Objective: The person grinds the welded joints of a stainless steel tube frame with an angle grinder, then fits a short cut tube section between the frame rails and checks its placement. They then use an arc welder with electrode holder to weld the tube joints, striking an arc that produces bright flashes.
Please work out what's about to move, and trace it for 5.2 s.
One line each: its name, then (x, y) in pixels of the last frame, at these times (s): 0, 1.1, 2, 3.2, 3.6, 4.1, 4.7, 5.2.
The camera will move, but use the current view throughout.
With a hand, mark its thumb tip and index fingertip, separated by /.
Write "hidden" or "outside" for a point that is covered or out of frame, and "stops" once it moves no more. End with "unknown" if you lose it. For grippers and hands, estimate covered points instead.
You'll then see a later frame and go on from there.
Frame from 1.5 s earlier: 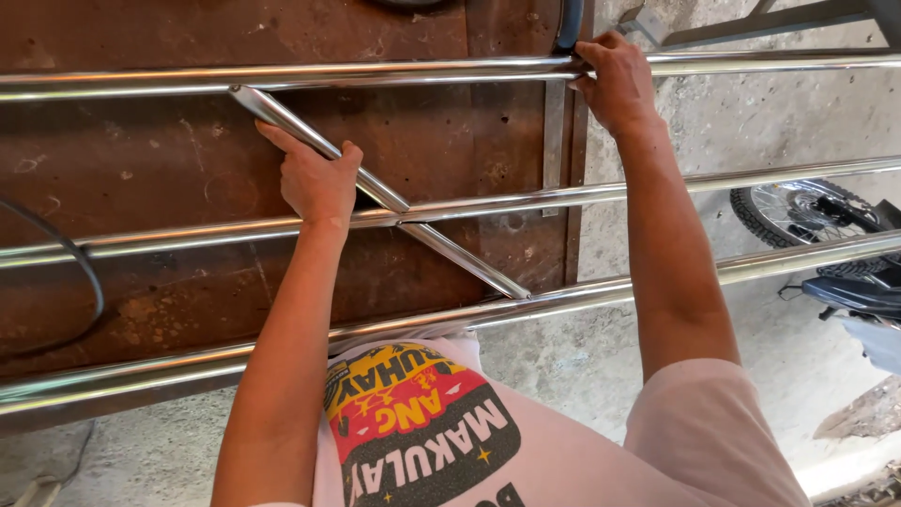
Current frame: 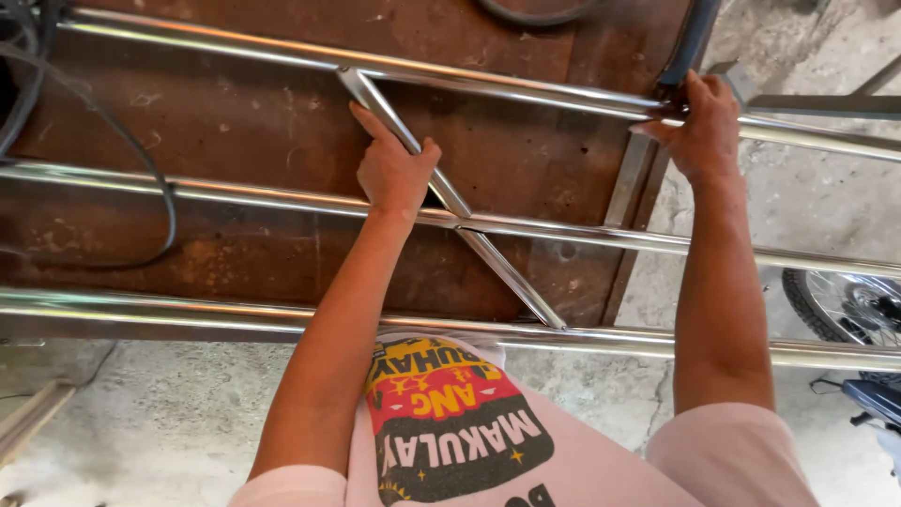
short stainless steel tube section: (405, 139) (407, 139) (420, 134) (410, 107) (423, 90) (415, 126) (409, 130) (411, 134)
left hand: (425, 144)/(351, 110) (425, 140)/(354, 106) (434, 134)/(364, 101) (380, 78)/(350, 55) (431, 89)/(400, 94) (427, 117)/(391, 122) (422, 123)/(385, 128) (423, 126)/(387, 132)
right hand: (639, 133)/(670, 81) (644, 124)/(672, 86) (463, 192)/(478, 164) (435, 151)/(460, 141) (442, 143)/(471, 135) (437, 165)/(451, 154) (425, 167)/(448, 152) (425, 169)/(449, 155)

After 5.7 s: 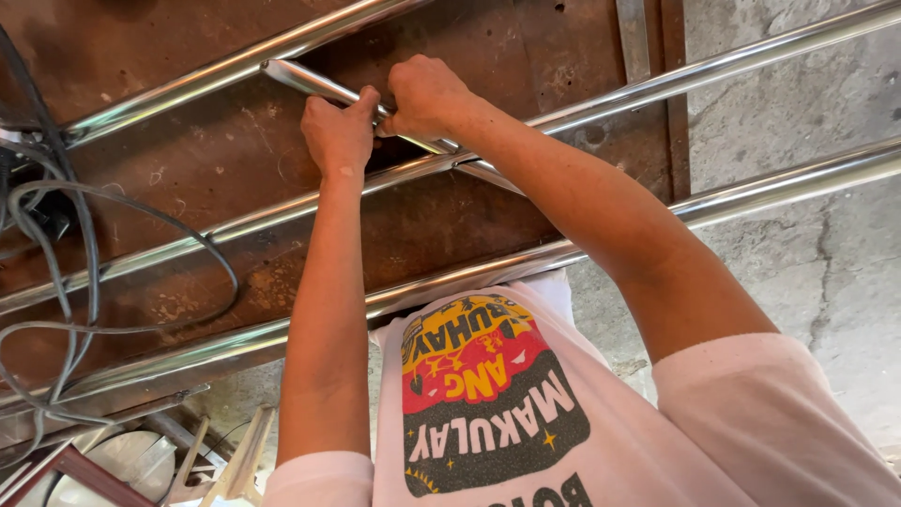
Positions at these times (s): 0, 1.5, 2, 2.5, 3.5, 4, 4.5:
short stainless steel tube section: (362, 104) (359, 106) (360, 102) (352, 101) (361, 101) (351, 105) (343, 102)
left hand: (368, 92)/(349, 116) (360, 91)/(348, 111) (359, 89)/(349, 110) (354, 85)/(342, 108) (357, 83)/(344, 113) (356, 89)/(332, 106) (342, 85)/(337, 109)

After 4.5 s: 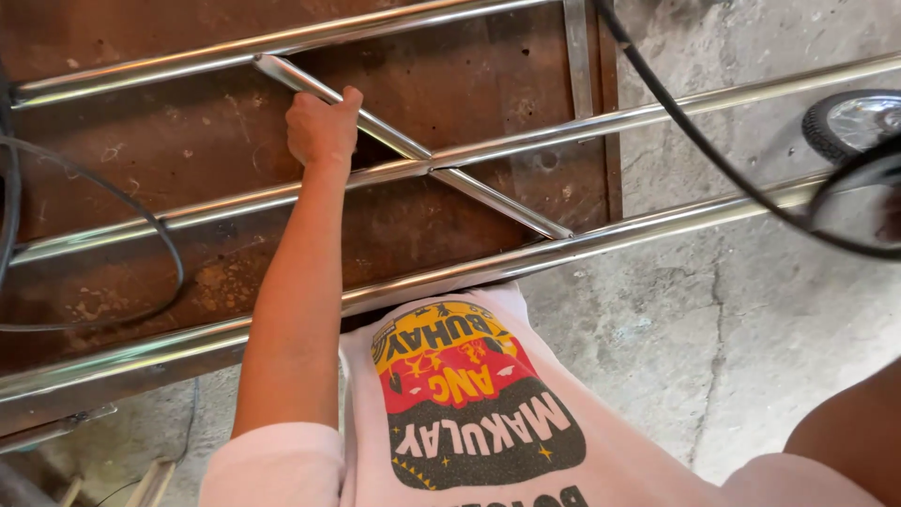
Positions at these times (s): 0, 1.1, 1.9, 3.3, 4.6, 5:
short stainless steel tube section: (345, 107) (348, 122) stops
left hand: (347, 91)/(337, 114) (351, 102)/(333, 124) (351, 110)/(332, 130) stops

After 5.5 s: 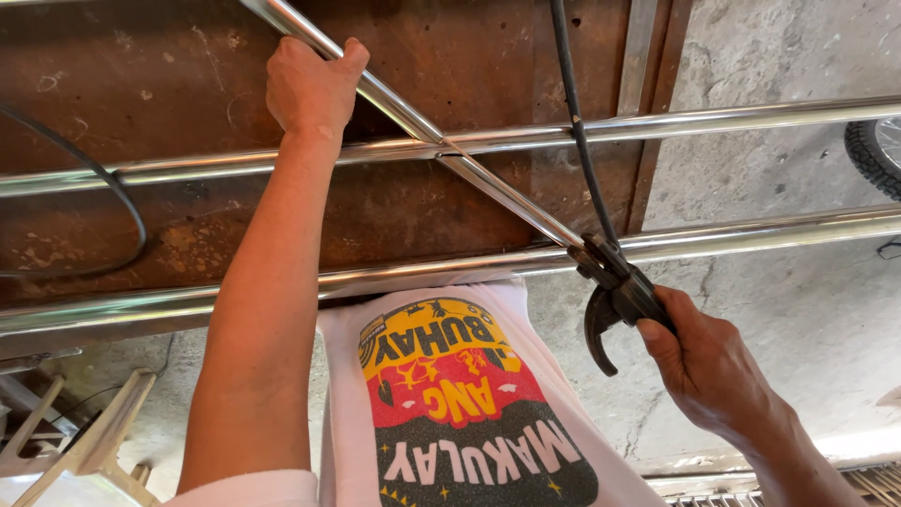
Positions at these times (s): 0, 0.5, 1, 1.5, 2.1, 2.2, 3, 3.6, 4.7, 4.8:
short stainless steel tube section: (346, 63) (347, 64) (348, 65) (346, 66) (347, 68) (345, 66) (332, 59) (327, 57) (330, 55) (337, 55)
black electrode holder with welding rod: (626, 292) (633, 291) (630, 288) (634, 291) (627, 292) (628, 292) (570, 230) (433, 145) (432, 129) (426, 129)
right hand: (645, 325)/(636, 302) (648, 327)/(640, 305) (647, 325)/(636, 306) (651, 328)/(645, 305) (645, 326)/(638, 304) (646, 327)/(638, 304) (582, 273)/(581, 248) (452, 194)/(452, 168) (439, 176)/(453, 158) (434, 175)/(446, 157)

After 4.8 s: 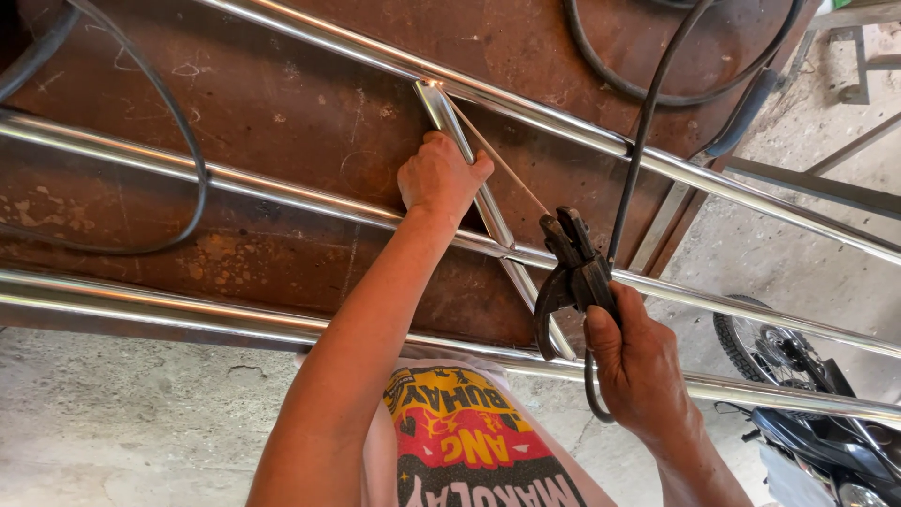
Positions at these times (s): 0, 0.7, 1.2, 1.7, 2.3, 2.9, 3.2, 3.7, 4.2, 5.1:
short stainless steel tube section: (467, 163) (469, 161) (472, 161) (498, 180) (601, 345) (452, 398) stops
black electrode holder with welding rod: (586, 275) (585, 271) (594, 276) (635, 305) outside outside outside outside outside (793, 500)
left hand: (478, 153)/(445, 159) (480, 148)/(455, 148) (477, 147)/(442, 153) (479, 140)/(442, 144) (479, 139)/(453, 148) (444, 135)/(412, 138) (543, 260)/(535, 254) (564, 347)/(554, 342) (639, 310)/(652, 285) (593, 276)/(593, 277)
right hand: (592, 312)/(584, 296) (595, 310)/(585, 294) (600, 315)/(591, 292) (638, 349)/(633, 325) outside outside outside outside outside outside/(794, 477)

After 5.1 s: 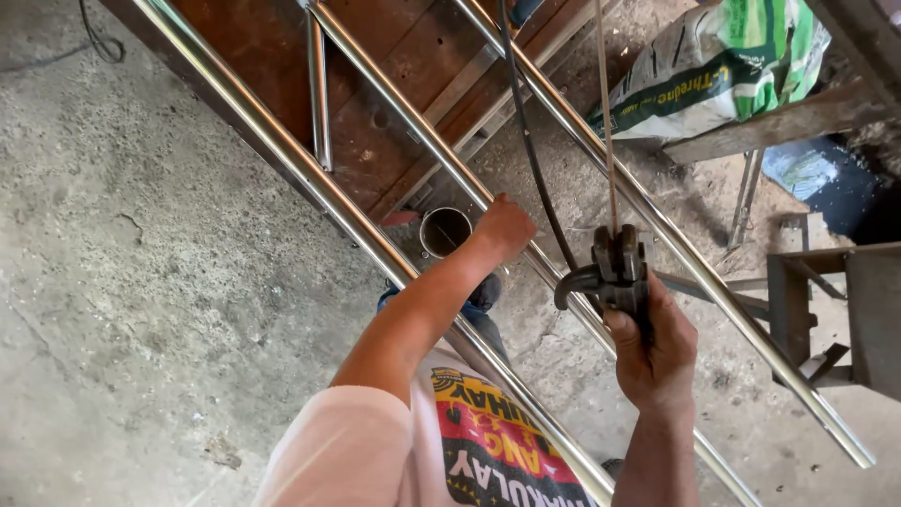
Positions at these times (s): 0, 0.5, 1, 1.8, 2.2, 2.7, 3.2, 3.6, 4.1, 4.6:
black electrode holder with welding rod: (621, 286) (636, 287) (652, 304) (476, 19) (572, 37) (497, 186) (409, 263) (407, 271) (432, 289) (447, 185)
left hand: (514, 228)/(513, 236) (513, 233)/(507, 241) (502, 289)/(508, 273) (249, 286)/(248, 284) (283, 255)/(281, 252) (332, 172)/(337, 160) (333, 216)/(340, 207) (343, 230)/(362, 240) (382, 259)/(398, 268) (396, 167)/(409, 176)
right hand: (611, 308)/(626, 265) (624, 314)/(643, 279) (628, 334)/(641, 295) (451, 90)/(467, 69) (551, 91)/(565, 63) (467, 218)/(504, 195) (382, 274)/(429, 260) (389, 284)/(432, 274) (409, 308)/(442, 294) (425, 226)/(468, 186)

